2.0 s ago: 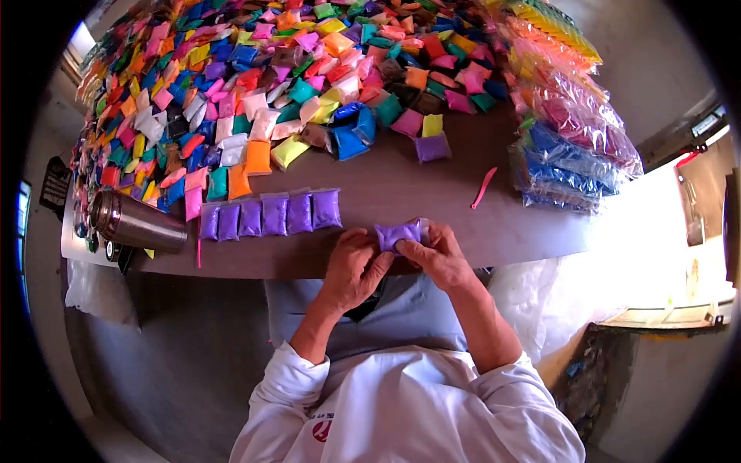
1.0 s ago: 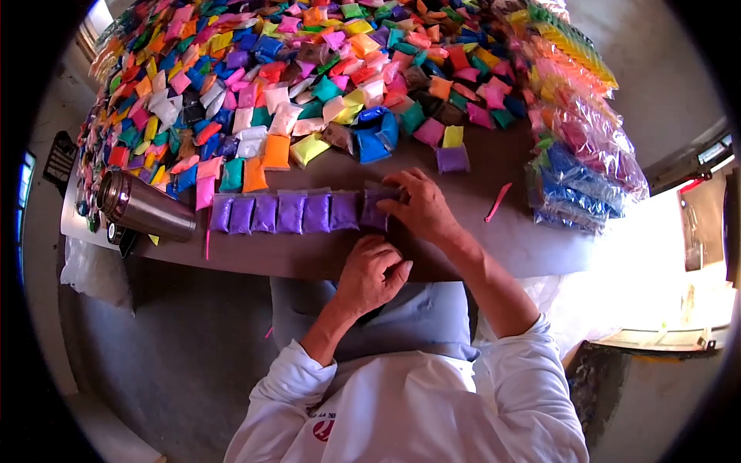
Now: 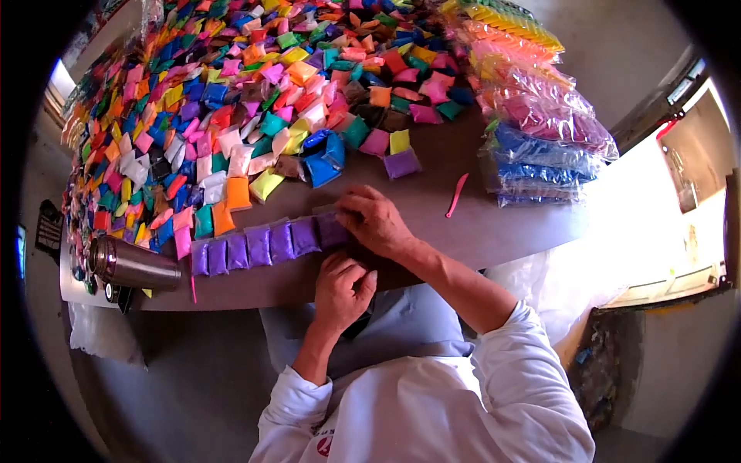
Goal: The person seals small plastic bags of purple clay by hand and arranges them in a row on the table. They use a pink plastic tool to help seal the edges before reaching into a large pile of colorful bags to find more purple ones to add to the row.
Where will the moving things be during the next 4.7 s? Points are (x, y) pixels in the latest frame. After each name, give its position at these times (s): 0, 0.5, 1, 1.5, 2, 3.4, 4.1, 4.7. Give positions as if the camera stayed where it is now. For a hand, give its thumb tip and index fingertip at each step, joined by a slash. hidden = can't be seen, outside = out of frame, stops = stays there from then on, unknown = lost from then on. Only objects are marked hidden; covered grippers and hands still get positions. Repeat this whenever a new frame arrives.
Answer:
small purple clay bag: (402, 164) (406, 167) (394, 249) (379, 270) (378, 266) (372, 262) (364, 256) (373, 227)
right hand: (342, 223)/(341, 210) (402, 175)/(420, 163) (396, 260)/(400, 250) (382, 283)/(370, 256) (379, 268)/(375, 261) (372, 268)/(366, 261) (363, 263)/(360, 271) (370, 233)/(383, 222)

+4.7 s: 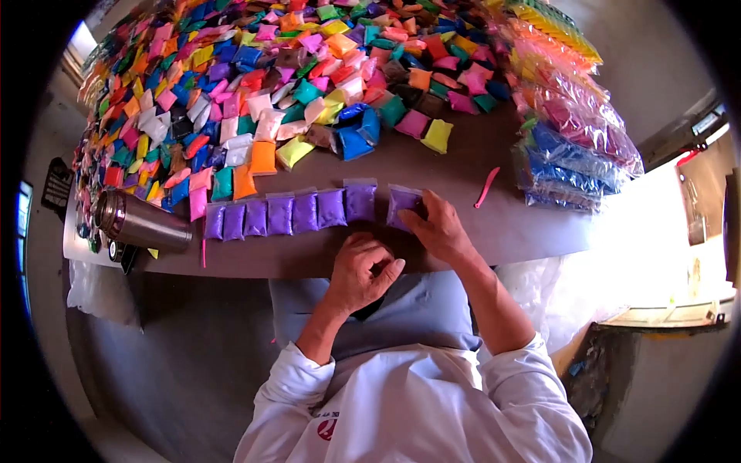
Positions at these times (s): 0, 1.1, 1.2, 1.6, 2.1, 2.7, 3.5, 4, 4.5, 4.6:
small purple clay bag: hidden hidden hidden hidden hidden hidden hidden (434, 51) (445, 102) (445, 134)
right hand: (400, 213)/(413, 203) (421, 160)/(422, 157) (428, 135)/(430, 130) (432, 65)/(427, 60) (459, 60)/(460, 59) (445, 53)/(450, 48) (470, 63)/(469, 58) (424, 55)/(435, 49) (440, 107)/(437, 104) (441, 137)/(437, 133)

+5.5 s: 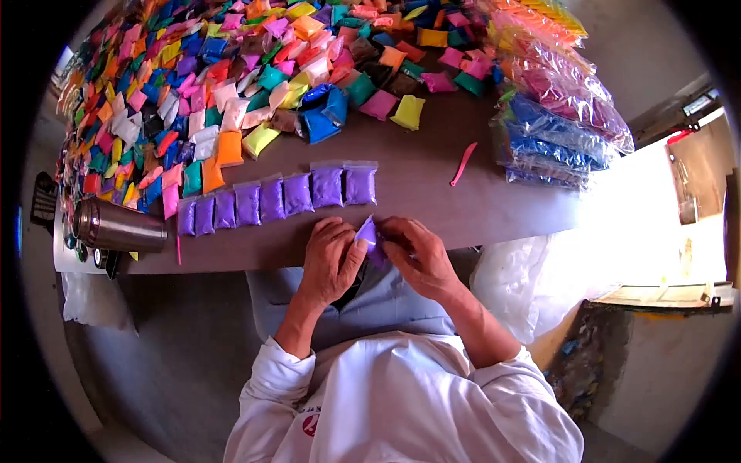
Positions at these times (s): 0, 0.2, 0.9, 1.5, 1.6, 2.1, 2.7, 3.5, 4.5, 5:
small purple clay bag: (369, 238) (366, 244) (364, 231) (354, 233) (354, 233) (354, 235) (346, 238) stops
left hand: (366, 240)/(356, 244) (360, 239)/(359, 237) (367, 246)/(363, 238) (359, 244)/(353, 235) (359, 244)/(352, 233) (361, 251)/(356, 239) (351, 243)/(348, 232) (352, 241)/(352, 236) (345, 242)/(349, 234) (344, 240)/(348, 237)
right hand: (389, 249)/(385, 227) (376, 252)/(375, 237) (373, 230)/(370, 234) (383, 227)/(373, 231) (381, 229)/(370, 231) (384, 228)/(375, 233) (376, 246)/(373, 247) (380, 235)/(367, 241) (372, 226)/(368, 245) (370, 231)/(364, 242)

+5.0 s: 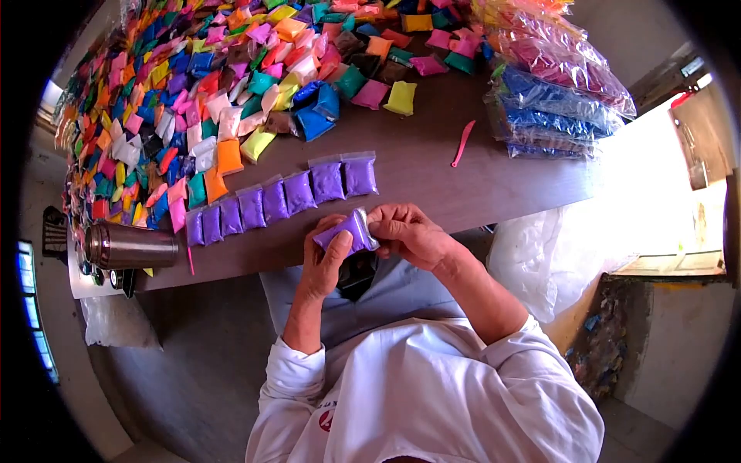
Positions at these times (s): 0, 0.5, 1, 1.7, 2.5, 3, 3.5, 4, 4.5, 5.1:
small purple clay bag: (347, 233) (354, 228) (370, 228) (373, 238) (386, 227) (387, 218) (392, 172) (385, 167) stops
left hand: (347, 233)/(352, 229) (358, 239)/(355, 227) (348, 238)/(359, 235) (366, 244)/(359, 240) (362, 236)/(364, 239) (360, 230)/(359, 236) (375, 237)/(363, 243) (373, 242)/(365, 239) (381, 247)/(372, 227) (380, 244)/(371, 229)
right hand: (372, 221)/(367, 232) (386, 218)/(377, 218) (397, 225)/(395, 217) (395, 222)/(387, 211) (385, 225)/(381, 217) (387, 217)/(378, 210) (394, 171)/(402, 148) (334, 202)/(326, 186) (261, 263)/(241, 234) (280, 258)/(272, 220)

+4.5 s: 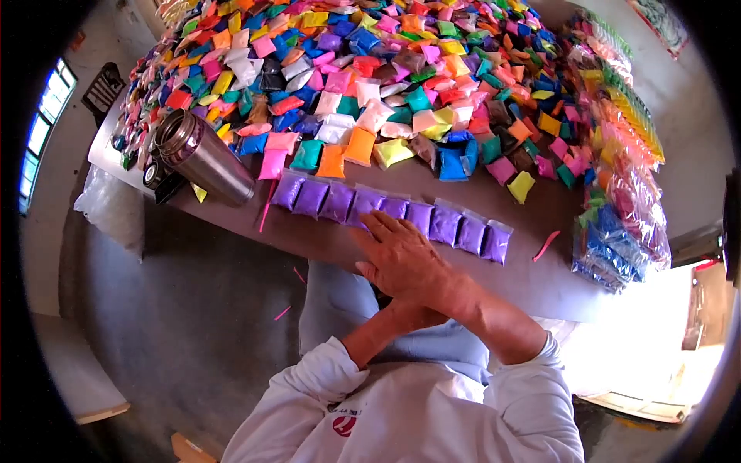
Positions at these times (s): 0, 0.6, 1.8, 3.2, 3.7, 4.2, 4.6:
small purple clay bag: (468, 47) (468, 47) (468, 47) (469, 65) (505, 79) (497, 256) (479, 287)
left hand: (452, 298)/(455, 278) (459, 296)/(456, 280) (464, 294)/(459, 293) (466, 294)/(458, 291) (461, 298)/(455, 295) (477, 297)/(462, 293) (476, 301)/(465, 291)
right hand: (362, 265)/(357, 229) (387, 271)/(395, 234) (496, 264)/(507, 242) (481, 73)/(475, 55) (502, 80)/(512, 78) (499, 261)/(497, 252) (480, 294)/(478, 284)

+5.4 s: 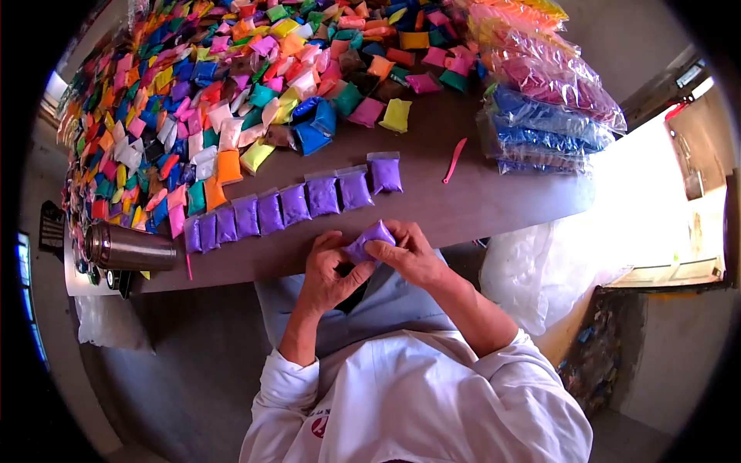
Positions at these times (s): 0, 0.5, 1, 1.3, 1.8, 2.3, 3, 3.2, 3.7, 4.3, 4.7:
small purple clay bag: (370, 242) (371, 241) (365, 234) (359, 239) (358, 236) (354, 236) (364, 238) (367, 240) (377, 234) (363, 240) (362, 240)
left hand: (371, 265)/(358, 260) (376, 259)/(363, 248) (367, 252)/(358, 244) (368, 258)/(361, 242) (367, 255)/(359, 236) (368, 256)/(360, 246) (372, 257)/(360, 246) (371, 258)/(361, 246) (371, 258)/(361, 254) (359, 251)/(355, 249) (363, 254)/(360, 250)
right hand: (369, 244)/(364, 245) (368, 243)/(365, 239) (369, 228)/(361, 232) (360, 238)/(354, 239) (360, 236)/(358, 237) (355, 241)/(349, 238) (367, 241)/(363, 234) (367, 247)/(365, 239) (378, 241)/(374, 229) (378, 238)/(383, 214) (364, 240)/(357, 238)

